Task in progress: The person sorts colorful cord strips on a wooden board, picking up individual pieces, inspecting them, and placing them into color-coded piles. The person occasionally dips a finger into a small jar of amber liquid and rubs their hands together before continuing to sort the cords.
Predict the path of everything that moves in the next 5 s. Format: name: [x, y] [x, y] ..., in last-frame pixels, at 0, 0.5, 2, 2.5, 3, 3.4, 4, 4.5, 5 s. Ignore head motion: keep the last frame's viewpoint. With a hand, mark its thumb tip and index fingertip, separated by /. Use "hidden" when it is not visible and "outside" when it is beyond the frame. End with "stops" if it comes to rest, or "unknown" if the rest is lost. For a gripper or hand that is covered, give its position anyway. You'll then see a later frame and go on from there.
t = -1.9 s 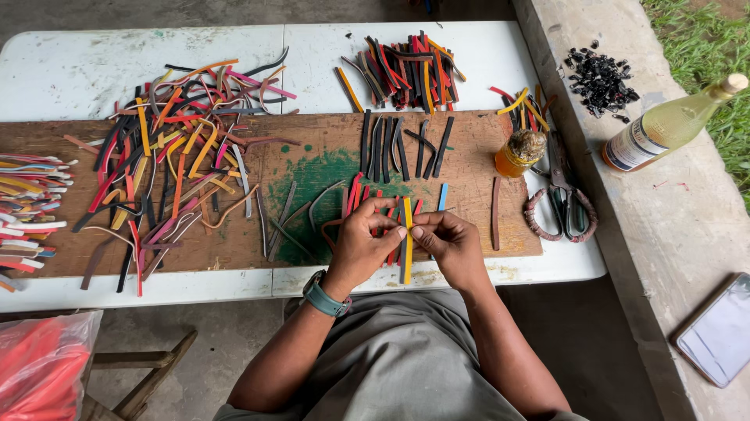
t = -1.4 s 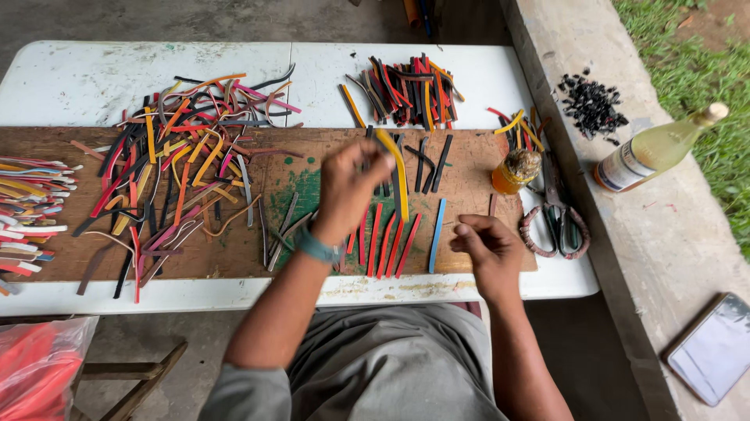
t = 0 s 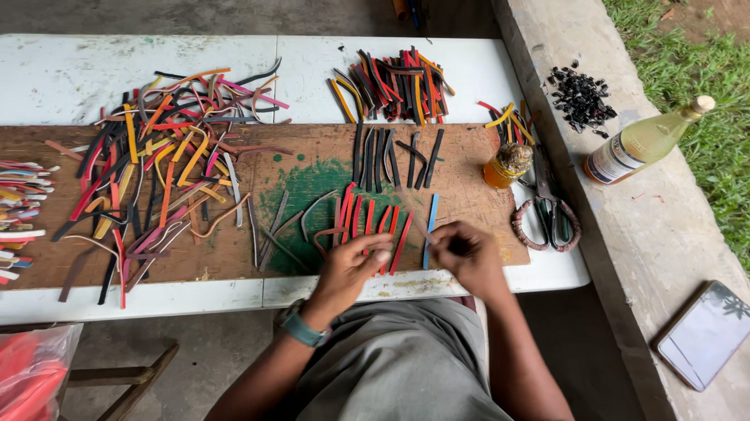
pinkish-brown cord strip: [421, 225] [392, 232] [420, 298] [394, 254] [386, 232] [385, 242] [369, 241] [377, 243] [393, 248]
black cord strip: [432, 158] [432, 158] [428, 169] [445, 176] [394, 212] [396, 219] [388, 232] [406, 237] [403, 249]
left hand: [384, 257]/[388, 241] [390, 248]/[403, 239] [389, 317]/[394, 310] [371, 272]/[376, 254] [390, 226]/[394, 216] [380, 245]/[388, 220] [376, 251]/[383, 204] [374, 257]/[381, 210] [384, 266]/[401, 230]
right hand: [434, 251]/[434, 241] [402, 269]/[402, 258] [449, 150]/[424, 133] [466, 153]/[460, 158] [410, 236]/[405, 226] [402, 259]/[398, 226] [396, 263]/[391, 229] [396, 270]/[388, 232] [398, 281]/[382, 254]

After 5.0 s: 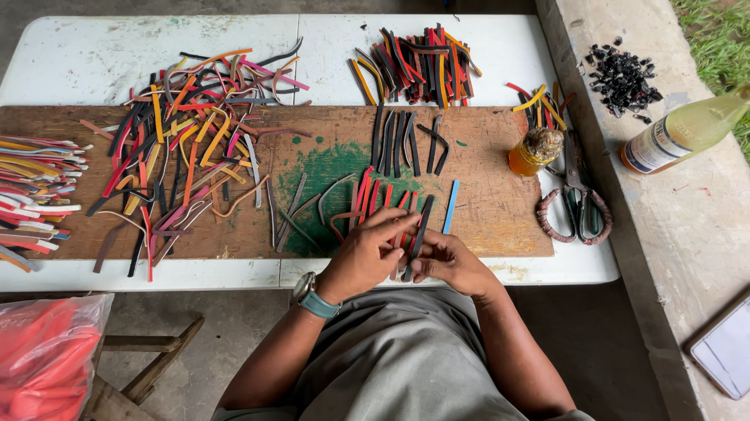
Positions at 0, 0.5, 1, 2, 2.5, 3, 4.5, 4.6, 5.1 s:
pinkish-brown cord strip: [403, 232] [404, 232] [372, 311] [397, 224] [396, 216] [402, 200] [406, 181] [408, 185] [403, 187]
black cord strip: [420, 234] [419, 229] [432, 221] [411, 222] [412, 234] [422, 220] [415, 214] [421, 203] [420, 209]
left hand: [400, 250]/[417, 214] [413, 238]/[412, 225] [392, 322]/[388, 296] [400, 236]/[407, 198] [399, 242]/[394, 192] [403, 245]/[406, 209] [406, 228]/[419, 194] [405, 230]/[417, 193] [409, 222]/[409, 192]
right hand: [413, 266]/[398, 239] [414, 255]/[413, 214] [431, 245]/[429, 203] [414, 251]/[417, 207] [415, 254]/[423, 196] [422, 246]/[438, 191] [431, 233]/[454, 196] [436, 225]/[432, 218] [426, 228]/[425, 214]

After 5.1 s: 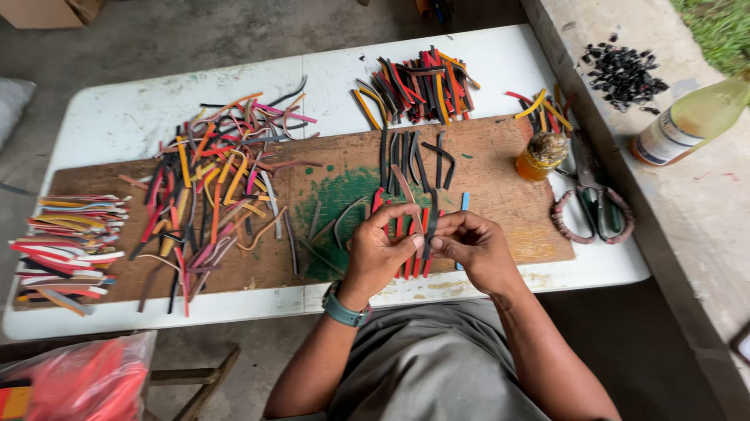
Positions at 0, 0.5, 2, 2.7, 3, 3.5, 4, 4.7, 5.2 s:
pinkish-brown cord strip: [411, 205] [420, 212] [423, 224] [424, 230] [427, 226] [420, 233] [436, 239] [427, 243] [427, 244]
black cord strip: [431, 225] [433, 226] [436, 223] [433, 228] [435, 227] [429, 240] [449, 230] [435, 242] [435, 243]
right hand: [439, 242]/[436, 229] [439, 244]/[439, 230] [438, 240]/[441, 234] [437, 243]/[441, 238] [439, 242]/[442, 237] [433, 249]/[437, 245] [449, 237]/[454, 235] [439, 249]/[442, 239] [437, 246]/[441, 238]

